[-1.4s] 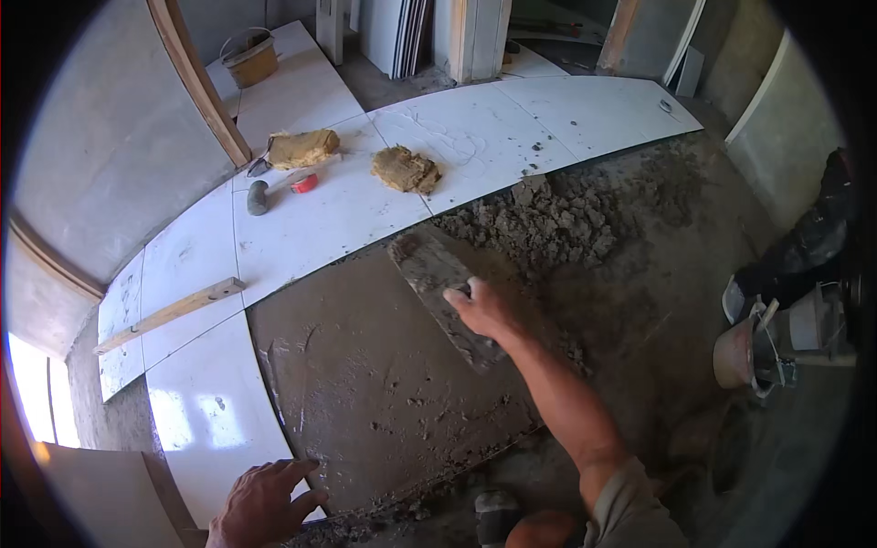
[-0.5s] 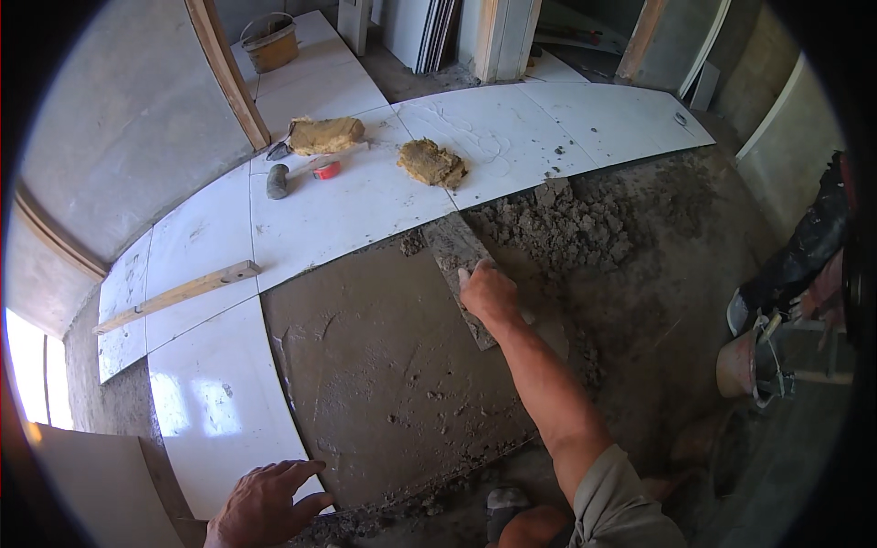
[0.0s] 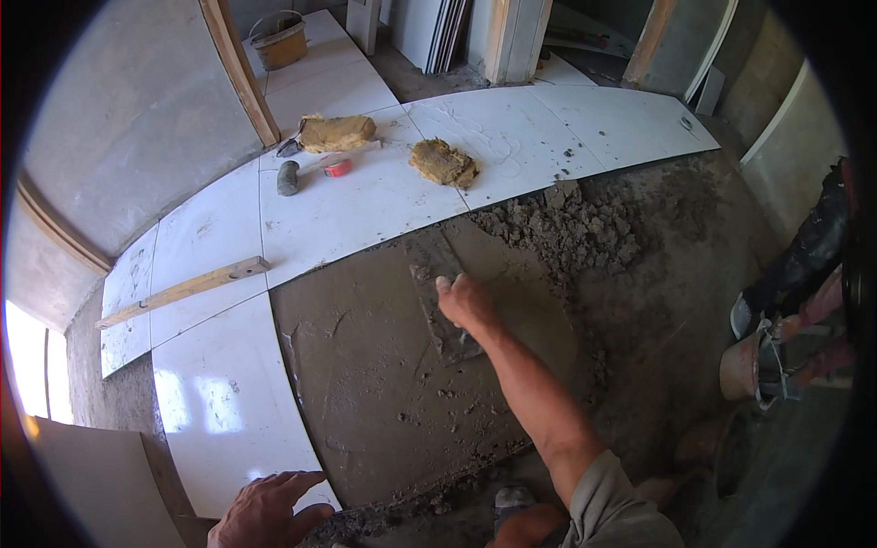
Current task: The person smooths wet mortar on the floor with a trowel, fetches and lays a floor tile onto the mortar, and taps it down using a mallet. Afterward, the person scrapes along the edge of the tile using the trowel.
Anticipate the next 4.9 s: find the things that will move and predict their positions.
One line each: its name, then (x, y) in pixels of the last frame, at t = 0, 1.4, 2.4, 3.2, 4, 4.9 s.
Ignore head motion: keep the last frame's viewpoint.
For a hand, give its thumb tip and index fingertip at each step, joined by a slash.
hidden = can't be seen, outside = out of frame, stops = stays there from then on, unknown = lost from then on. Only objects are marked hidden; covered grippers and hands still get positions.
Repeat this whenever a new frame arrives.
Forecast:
rectangular steel trowel: (444, 293) (385, 317) (406, 310) (453, 361) (469, 313) (515, 387)
left hand: (334, 513)/(320, 478) (310, 523)/(304, 490) (321, 532)/(305, 496) (343, 524)/(329, 486) stops
right hand: (441, 279)/(456, 293) (375, 309)/(398, 313) (401, 297)/(423, 308) (453, 375)/(474, 364) (469, 299)/(484, 298) (545, 411)/(556, 405)

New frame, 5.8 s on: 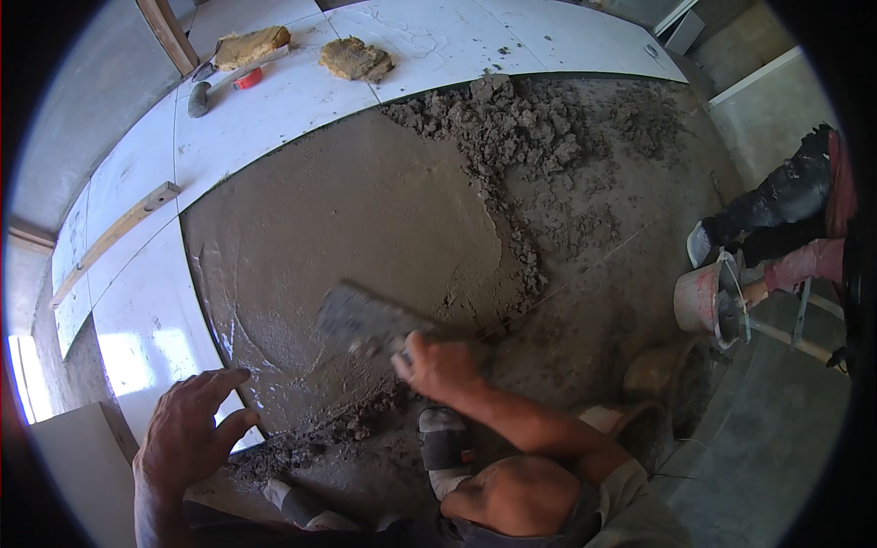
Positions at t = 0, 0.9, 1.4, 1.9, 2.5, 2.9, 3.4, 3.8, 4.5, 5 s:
rectangular steel trowel: (397, 333) (577, 268) (571, 258) (561, 241) (305, 266) (211, 255) (204, 264) (228, 323) (323, 485) (322, 469)
left hand: (254, 419)/(240, 378) (231, 434)/(215, 392) (218, 432)/(203, 394) (218, 424)/(203, 385) (210, 478)/(189, 446) (168, 405)/(162, 381) (95, 376)/(96, 356) (76, 354)/(92, 336) (105, 302)/(129, 289) (111, 300)/(137, 286)
right hand: (399, 360)/(419, 344) (593, 257)/(592, 268) (573, 257)/(599, 255) (569, 243)/(581, 248) (302, 274)/(314, 278) (192, 269)/(211, 271) (184, 272)/(201, 266) (213, 359)/(228, 347) (304, 523)/(326, 518) (307, 505)/(333, 503)

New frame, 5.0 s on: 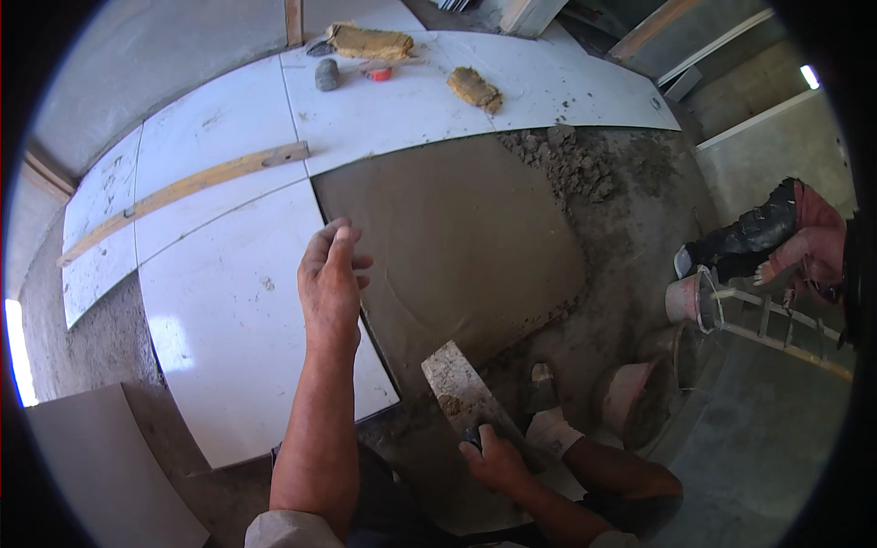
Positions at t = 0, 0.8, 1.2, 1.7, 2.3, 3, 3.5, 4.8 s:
rectangular steel trowel: (474, 408) (547, 379) (614, 362) (634, 424) (567, 384) (497, 396) (481, 407) (571, 403)
left hand: (345, 227)/(349, 224) (428, 239)/(425, 235) (509, 301)/(497, 294) (595, 376)/(583, 360) (500, 293)/(483, 290) (500, 268)/(474, 264) (500, 271)/(473, 267) (520, 288)/(493, 283)
right hand: (462, 446)/(480, 440) (529, 400)/(531, 408) (597, 394)/(606, 396) (628, 435)/(641, 433) (560, 416)/(570, 412) (470, 442)/(481, 427) (455, 441)/(457, 427) (576, 427)/(586, 424)

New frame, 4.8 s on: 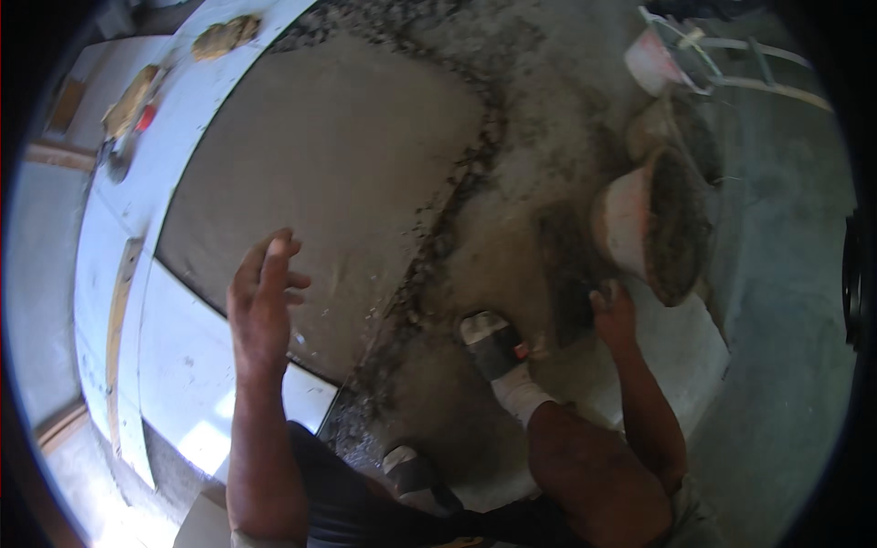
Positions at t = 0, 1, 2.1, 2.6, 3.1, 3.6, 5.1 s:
rectangular steel trowel: (566, 274) (582, 292) (586, 295) (586, 295) hidden hidden hidden
left hand: (278, 238)/(287, 236) (338, 250)/(335, 243) (302, 411)/(324, 395) outside outside outside outside
right hand: (595, 295)/(608, 283) (600, 324)/(608, 313) (561, 540)/(543, 489) outside/(515, 546) outside (789, 262)/(786, 216) unknown

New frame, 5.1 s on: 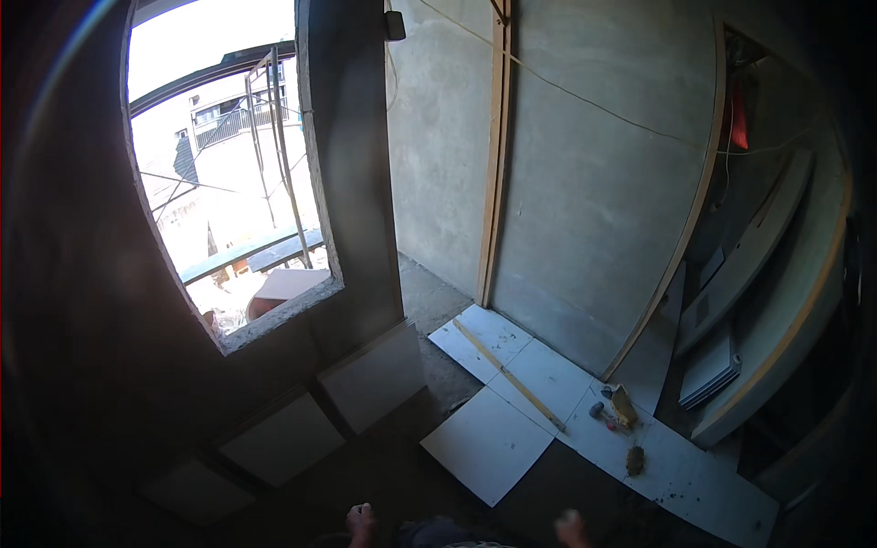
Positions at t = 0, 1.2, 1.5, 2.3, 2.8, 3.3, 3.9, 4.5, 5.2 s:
left hand: (366, 505)/(367, 509) (266, 517)/(272, 522) (282, 541)/(288, 546) (296, 522)/(303, 527) (295, 513)/(301, 518) (266, 497)/(270, 503) (308, 520)/(317, 526) (332, 529)/(337, 529) (357, 501)/(363, 496)
right hand: (559, 520)/(564, 513) (486, 499)/(492, 486) (487, 484)/(493, 478) (464, 435)/(468, 435) (442, 419)/(444, 416) (417, 430)/(424, 430) (308, 437)/(305, 427) (285, 446)/(271, 429) (290, 446)/(273, 426)

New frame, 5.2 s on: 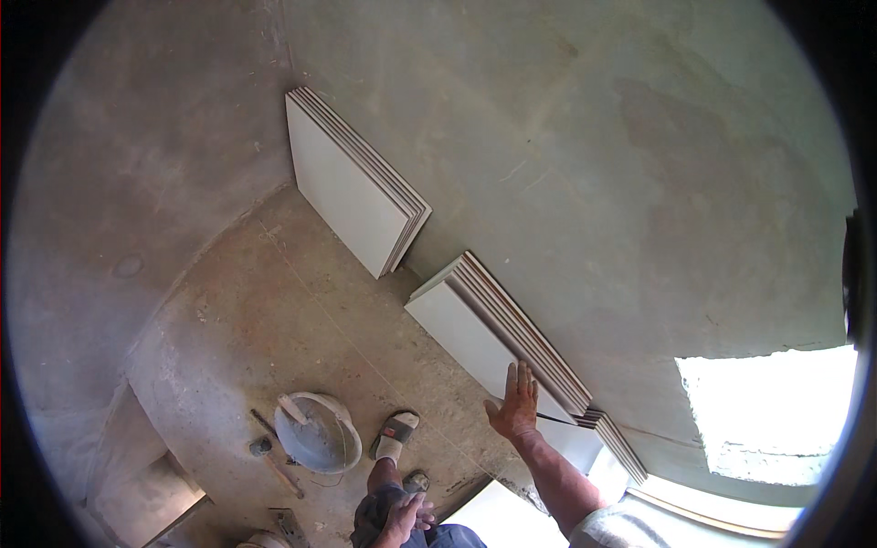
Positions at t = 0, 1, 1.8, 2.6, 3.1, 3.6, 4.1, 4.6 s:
large white square floor tile: (489, 355) (480, 353) (622, 451) outside outside outside hidden outside
left hand: (415, 496)/(423, 496) (426, 469)/(429, 469) (435, 452)/(451, 444) outside outside outside unknown
right hand: (488, 404)/(515, 365) (485, 401)/(490, 397) unknown

